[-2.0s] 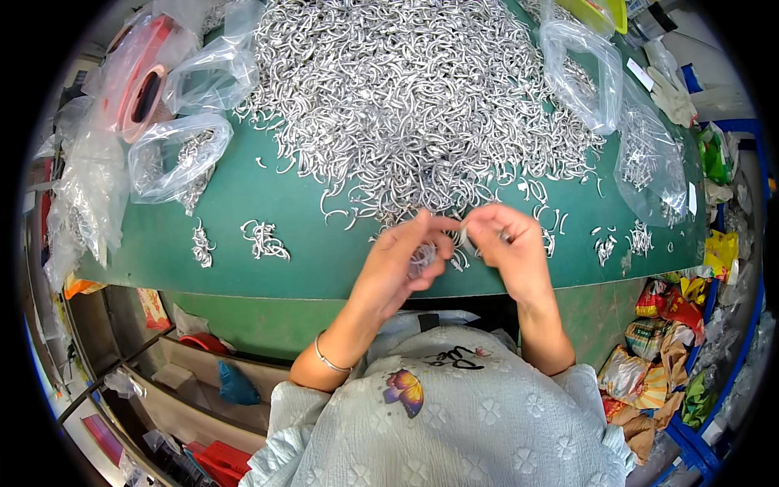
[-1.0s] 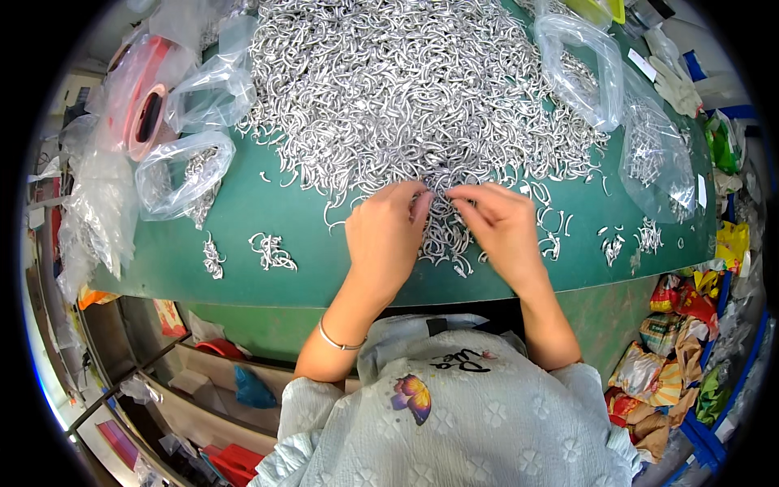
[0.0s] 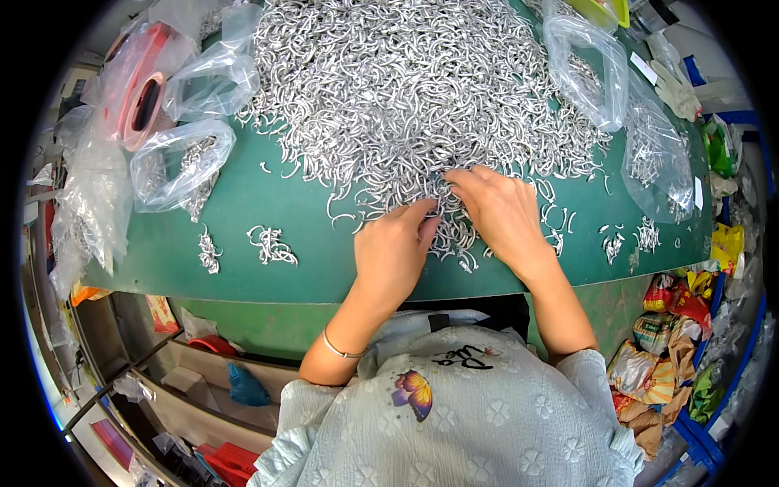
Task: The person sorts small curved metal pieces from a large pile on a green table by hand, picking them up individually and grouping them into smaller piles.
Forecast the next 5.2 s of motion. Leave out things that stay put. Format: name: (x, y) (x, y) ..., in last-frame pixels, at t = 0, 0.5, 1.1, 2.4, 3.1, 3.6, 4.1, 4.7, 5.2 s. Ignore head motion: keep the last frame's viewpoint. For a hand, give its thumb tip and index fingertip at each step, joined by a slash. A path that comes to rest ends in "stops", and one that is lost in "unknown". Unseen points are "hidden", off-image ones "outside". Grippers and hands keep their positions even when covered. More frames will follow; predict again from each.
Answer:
handful of curved metal pieces: hidden hidden hidden hidden (436, 255) (437, 270) (435, 258) (446, 255) (454, 252)
handful of curved metal pieces: hidden hidden hidden hidden (529, 212) (534, 217) (539, 222) (545, 201) (542, 202)
left hand: (434, 220)/(430, 208) (439, 226)/(432, 217) (429, 232)/(426, 223) (440, 240)/(436, 228) (454, 250)/(449, 237) (469, 263)/(468, 251) (470, 248)/(481, 241) (480, 190)/(476, 178) (489, 216)/(493, 220)
right hand: (463, 189)/(456, 182) (500, 195)/(499, 183) (527, 204)/(522, 202) (528, 181)/(522, 180) (499, 204)/(507, 204) (522, 201)/(511, 210) (503, 213)/(501, 221) (511, 198)/(524, 183) (518, 205)/(524, 195)

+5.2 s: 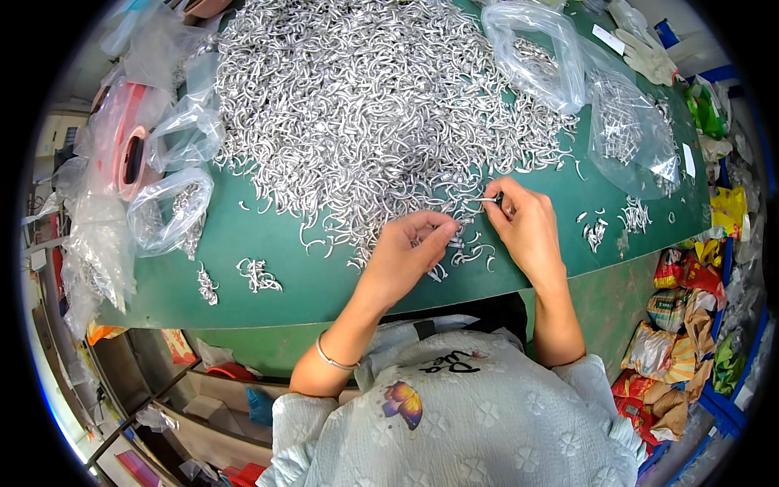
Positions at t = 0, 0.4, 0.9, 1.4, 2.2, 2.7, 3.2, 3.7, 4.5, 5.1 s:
handful of curved metal pieces: (420, 264) (427, 261) (426, 255) (418, 280) (424, 266) (434, 268) (402, 285) (309, 297) (237, 313) (251, 281)
handful of curved metal pieces: (503, 202) (497, 208) (492, 239) (511, 230) (538, 217) (593, 214) (631, 213) stops
left hand: (452, 224)/(460, 226) (435, 221)/(450, 252) (417, 210)/(446, 219) (425, 233)/(454, 243) (405, 229)/(431, 241) (407, 230)/(431, 240) (380, 250)/(401, 260) (282, 265)/(299, 280) (220, 308)/(218, 284) (254, 273)/(243, 257)
right hand: (486, 207)/(491, 196) (455, 210)/(457, 202) (461, 226)/(460, 220) (469, 191)/(479, 188) (551, 184)/(541, 184) (640, 193)/(641, 206) (638, 204)/(641, 205) (533, 235)/(537, 225) (496, 250)/(499, 235) (487, 237)/(490, 235)

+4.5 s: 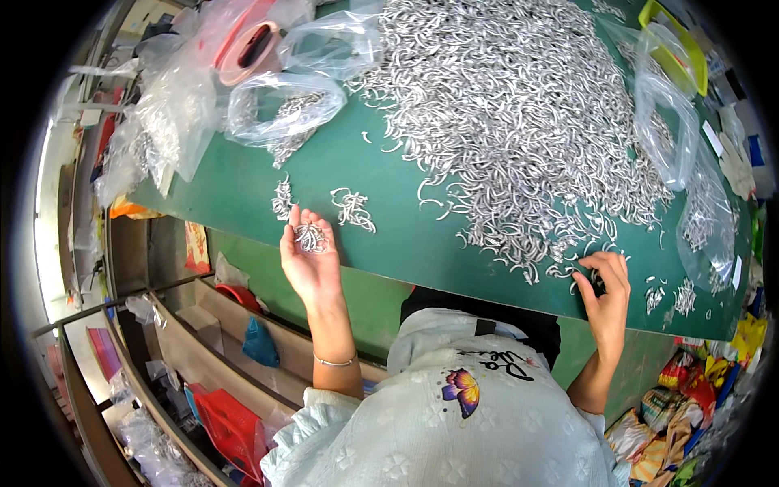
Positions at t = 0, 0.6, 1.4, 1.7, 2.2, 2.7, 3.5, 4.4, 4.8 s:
handful of curved metal pieces: (312, 237) (350, 205) stops
left hand: (286, 227)/(294, 203) (343, 206)/(338, 185) (358, 203)/(355, 196) (365, 205)/(359, 195) (358, 194)/(359, 189) (340, 182)/(344, 179) (336, 185)/(340, 176) (368, 216)/(365, 193) (461, 271)/(474, 263)
right hand: (576, 278)/(585, 265) (571, 263)/(576, 262) (574, 260)/(578, 260) (574, 260)/(578, 260) (574, 260)/(577, 260) (574, 260)/(578, 260) (574, 260)/(578, 260) (575, 250)/(580, 240) (535, 288)/(541, 281)

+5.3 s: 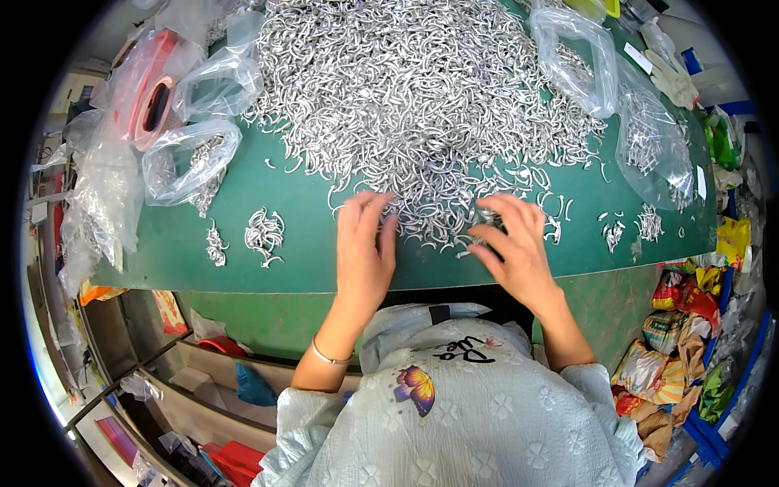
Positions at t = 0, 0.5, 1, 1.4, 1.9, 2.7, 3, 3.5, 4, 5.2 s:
curved metal piece: hidden (461, 261) (450, 264) (431, 264) (368, 254) (332, 244) stops
curved metal piece: hidden (498, 246) (495, 238) (478, 252) (505, 212) hidden hidden hidden hidden hidden
left hand: (389, 221)/(390, 196) (455, 271)/(457, 250) (440, 270)/(449, 250) (430, 277)/(426, 251) (372, 262)/(362, 246) (393, 238)/(390, 215) (420, 258)/(419, 236) (450, 268)/(452, 257) (464, 271)/(470, 255) (464, 272)/(470, 254)
right hand: (478, 246)/(478, 229) (512, 242)/(513, 229) (497, 247)/(502, 241) (479, 255)/(481, 247) (498, 234)/(502, 224) (467, 225)/(465, 208) (459, 247)/(460, 232) (491, 237)/(495, 224) (482, 261)/(483, 251) (482, 263)/(485, 254)

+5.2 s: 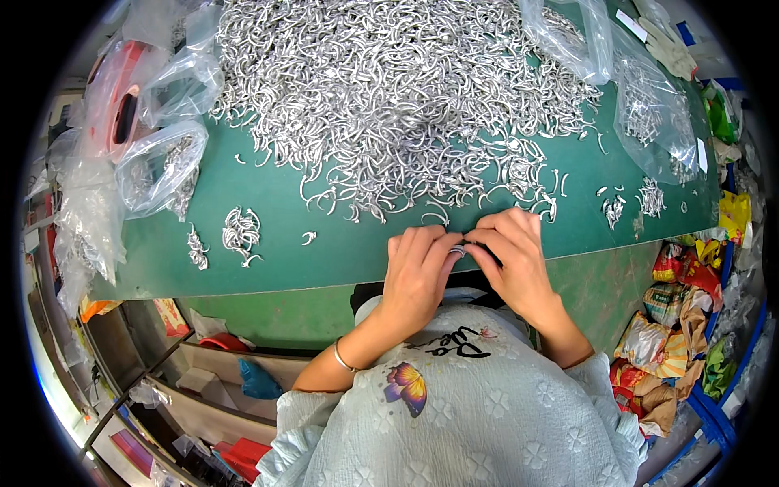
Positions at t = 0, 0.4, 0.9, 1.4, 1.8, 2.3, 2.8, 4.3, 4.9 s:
small stack of curved metal pieces: (458, 250) (467, 248) (455, 253) (460, 252) (464, 254) (473, 255) (457, 257) hidden (412, 260)
left hand: (454, 256)/(459, 237) (456, 258)/(465, 240) (449, 262)/(454, 243) (448, 258)/(461, 237) (451, 263)/(466, 241) (463, 264)/(476, 242) (448, 266)/(462, 247) (386, 279)/(377, 261) (408, 270)/(409, 250)
right hand: (472, 246)/(475, 236) (485, 216)/(491, 193) (465, 216)/(469, 208) (476, 247)/(474, 240) (537, 226)/(544, 212) (517, 236)/(522, 225) (493, 237)/(497, 227) (349, 250)/(332, 235) (462, 183)/(446, 173)

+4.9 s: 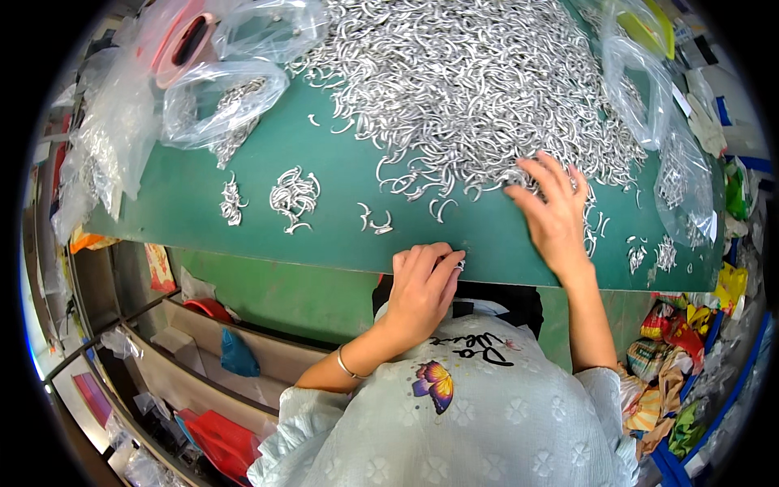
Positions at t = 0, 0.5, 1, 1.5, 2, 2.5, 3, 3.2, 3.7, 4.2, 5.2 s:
small stack of curved metal pieces: (460, 264) (469, 270) (468, 265) (468, 259) (472, 259) (466, 260) (459, 262) (453, 251) (410, 249) (358, 244) (357, 220)
left hand: (452, 273)/(462, 254) (457, 277)/(470, 259) (459, 274)/(469, 255) (459, 266)/(471, 246) (460, 269)/(477, 246) (461, 271)/(468, 249) (453, 272)/(460, 251) (453, 273)/(461, 251) (411, 270)/(413, 253) (360, 253)/(353, 237) (369, 233)/(366, 213)
right hand: (520, 205)/(510, 191) (451, 228)/(439, 207) (491, 220)/(498, 205) (492, 242)/(494, 227) (506, 232)/(504, 217) (432, 207)/(433, 191) (455, 233)/(454, 226) (465, 244)/(461, 238) (437, 231)/(422, 211) (390, 240)/(373, 218) (426, 254)/(414, 229)

